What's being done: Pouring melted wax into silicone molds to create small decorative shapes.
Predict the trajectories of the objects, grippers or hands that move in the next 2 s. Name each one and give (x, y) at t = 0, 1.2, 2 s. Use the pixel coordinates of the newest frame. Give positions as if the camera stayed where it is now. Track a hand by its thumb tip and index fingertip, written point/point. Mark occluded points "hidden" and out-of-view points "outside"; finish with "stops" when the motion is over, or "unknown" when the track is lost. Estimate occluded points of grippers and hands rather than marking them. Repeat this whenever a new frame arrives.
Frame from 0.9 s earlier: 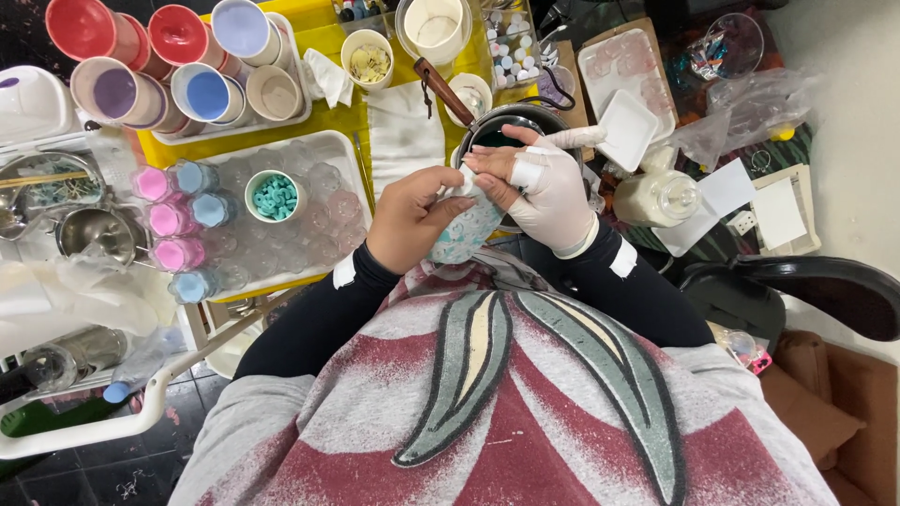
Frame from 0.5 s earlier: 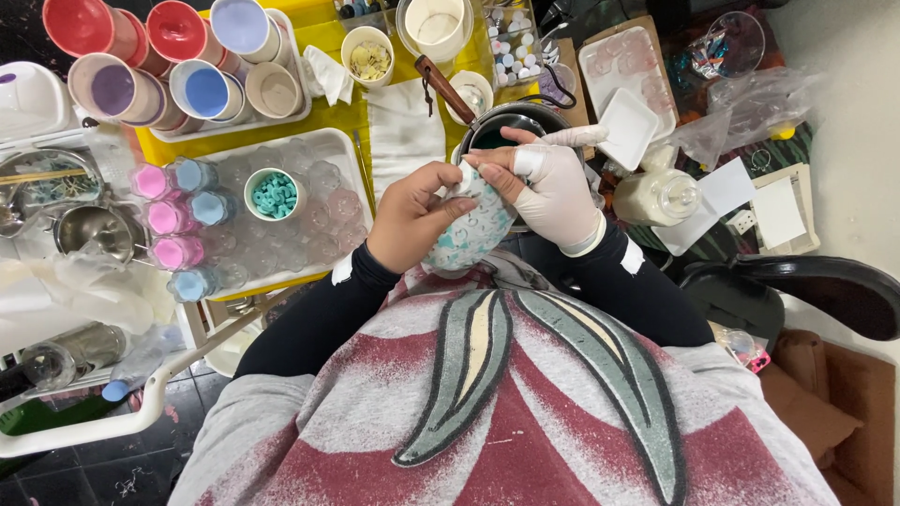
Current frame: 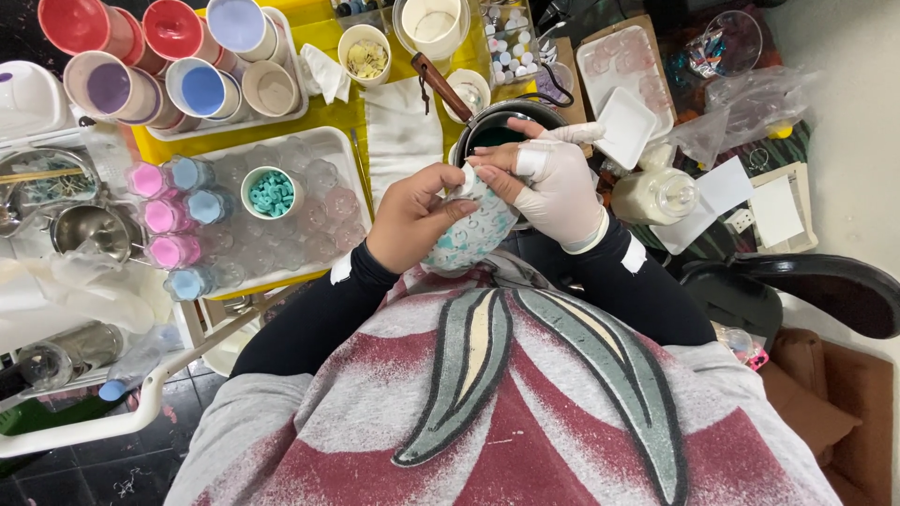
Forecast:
right hand: (483, 174)/(477, 164) (480, 184)/(474, 170) (485, 194)/(472, 175)

